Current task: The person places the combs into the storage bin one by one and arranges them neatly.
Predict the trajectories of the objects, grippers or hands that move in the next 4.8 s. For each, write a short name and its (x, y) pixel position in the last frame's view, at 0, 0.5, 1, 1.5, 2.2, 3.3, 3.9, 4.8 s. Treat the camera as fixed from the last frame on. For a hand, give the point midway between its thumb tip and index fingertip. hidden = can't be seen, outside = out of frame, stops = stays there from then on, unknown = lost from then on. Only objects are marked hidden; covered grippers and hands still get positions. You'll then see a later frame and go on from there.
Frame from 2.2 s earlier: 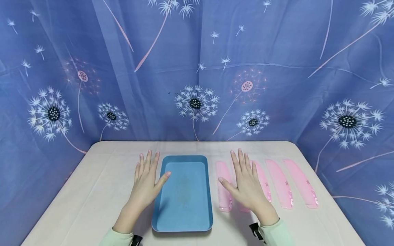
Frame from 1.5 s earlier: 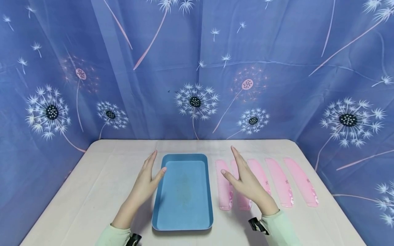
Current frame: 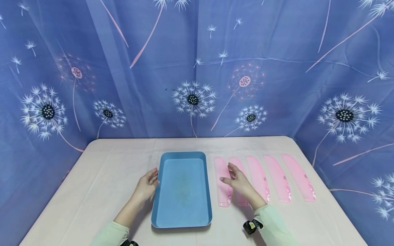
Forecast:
pink plastic comb: (222, 182) (222, 182) (222, 182) (221, 181) (221, 181) (222, 179) (219, 175) (205, 178)
right hand: (227, 171) (228, 175) (227, 177) (225, 176) (226, 175) (231, 169) (228, 166) (213, 168)

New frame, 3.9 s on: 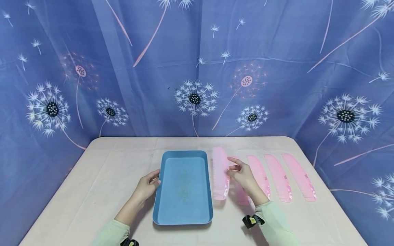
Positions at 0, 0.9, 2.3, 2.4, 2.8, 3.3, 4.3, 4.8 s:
pink plastic comb: (220, 174) (207, 176) (185, 181) (184, 182) (181, 183) (177, 184) (169, 187) (168, 188)
right hand: (230, 165) (215, 166) (193, 172) (192, 172) (189, 174) (187, 177) (182, 180) (183, 179)

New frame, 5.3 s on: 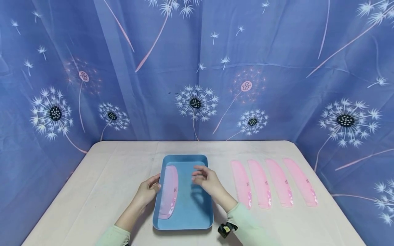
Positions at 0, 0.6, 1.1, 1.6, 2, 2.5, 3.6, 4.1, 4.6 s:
right hand: (195, 173) (213, 168) (228, 169) (239, 171) (245, 174) stops

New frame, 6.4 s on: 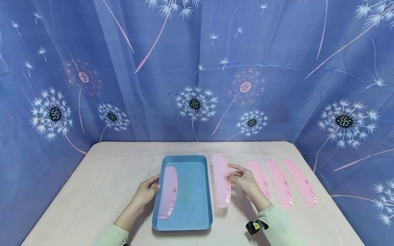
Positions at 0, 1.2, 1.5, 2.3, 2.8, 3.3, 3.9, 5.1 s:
pink plastic comb: (221, 180) (201, 182) (196, 183) (188, 185) (185, 188) stops
right hand: (230, 171) (208, 172) (203, 173) (195, 176) (192, 179) (191, 181) (192, 182) (195, 178)

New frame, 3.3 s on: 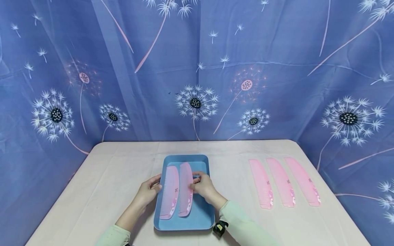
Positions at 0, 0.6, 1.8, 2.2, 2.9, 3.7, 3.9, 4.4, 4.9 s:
right hand: (193, 181) (193, 182) (197, 178) (206, 172) (232, 169) (256, 171) (260, 172) (266, 174) (266, 177)

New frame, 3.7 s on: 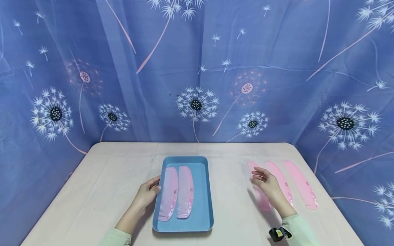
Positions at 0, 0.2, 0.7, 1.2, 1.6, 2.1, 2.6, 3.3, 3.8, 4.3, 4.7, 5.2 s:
pink plastic comb: (260, 187) (260, 187) (260, 187) (260, 187) (260, 187) (260, 187) (259, 186) (256, 184) (251, 180) (243, 178) (238, 178) (229, 177)
right hand: (255, 173) (259, 174) (265, 176) (265, 179) (265, 181) (264, 182) (263, 182) (264, 179) (260, 176) (254, 174) (247, 173) (238, 172)

